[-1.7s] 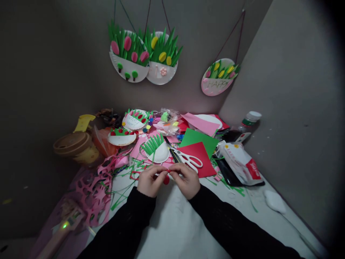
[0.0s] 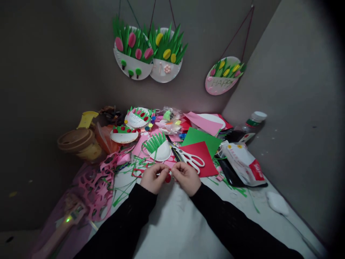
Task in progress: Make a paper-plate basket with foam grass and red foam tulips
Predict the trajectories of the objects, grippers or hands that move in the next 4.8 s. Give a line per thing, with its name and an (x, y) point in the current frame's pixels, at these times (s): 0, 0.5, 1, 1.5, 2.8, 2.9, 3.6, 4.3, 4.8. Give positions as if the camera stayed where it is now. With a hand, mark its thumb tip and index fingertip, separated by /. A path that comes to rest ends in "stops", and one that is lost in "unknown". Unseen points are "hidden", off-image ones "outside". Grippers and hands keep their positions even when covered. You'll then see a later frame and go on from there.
left hand: (169, 169)/(170, 172) (168, 171)/(168, 176) (166, 169)/(166, 173) (166, 169)/(166, 174) (165, 167)/(164, 173) (165, 167)/(164, 173) (164, 165)/(162, 171) (164, 168)/(163, 173) (165, 169)/(164, 175)

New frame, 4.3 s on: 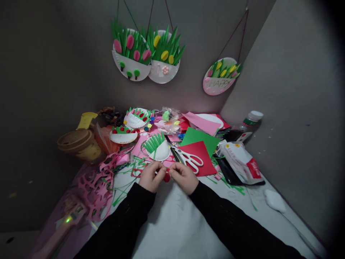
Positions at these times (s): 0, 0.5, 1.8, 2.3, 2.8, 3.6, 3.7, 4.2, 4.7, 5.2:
red foam tulip petal: (168, 170) (168, 169) (168, 168) (169, 168) (172, 161) (170, 167) stops
red foam tulip petal: (162, 176) (162, 176) (162, 176) (162, 176) (162, 177) (166, 170) stops
left hand: (163, 167)/(162, 173) (164, 168)/(164, 174) (164, 168)/(164, 173) (160, 163)/(159, 169) (164, 171)/(164, 172) (169, 168)/(162, 167) stops
right hand: (169, 170)/(172, 175) (170, 170)/(172, 175) (170, 171)/(171, 175) (171, 170)/(172, 173) (175, 165)/(172, 160) (172, 168)/(171, 163) (171, 169)/(171, 162) (171, 169)/(173, 166) stops

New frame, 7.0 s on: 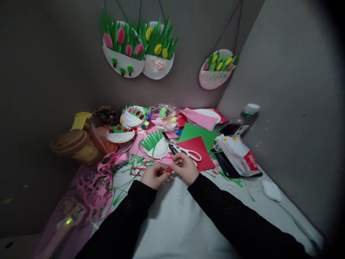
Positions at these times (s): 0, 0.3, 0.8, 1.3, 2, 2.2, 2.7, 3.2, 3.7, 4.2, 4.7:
left hand: (170, 174)/(168, 175) (169, 171)/(167, 176) (169, 170)/(167, 175) (169, 169)/(167, 175) (170, 175)/(168, 177) (166, 172)/(165, 174) (166, 174)/(167, 172) (166, 166)/(163, 165) (170, 171)/(168, 173) stops

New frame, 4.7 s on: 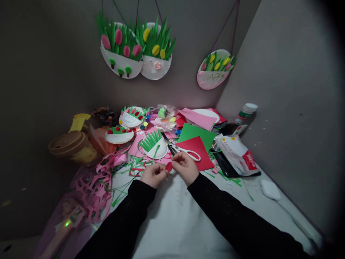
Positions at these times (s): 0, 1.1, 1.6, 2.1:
left hand: (169, 171)/(166, 174) (170, 174)/(167, 163) (168, 170)/(164, 163) (169, 173)/(166, 166)
right hand: (171, 163)/(174, 159) (169, 169)/(168, 166) (168, 174)/(162, 163) (167, 175)/(160, 165)

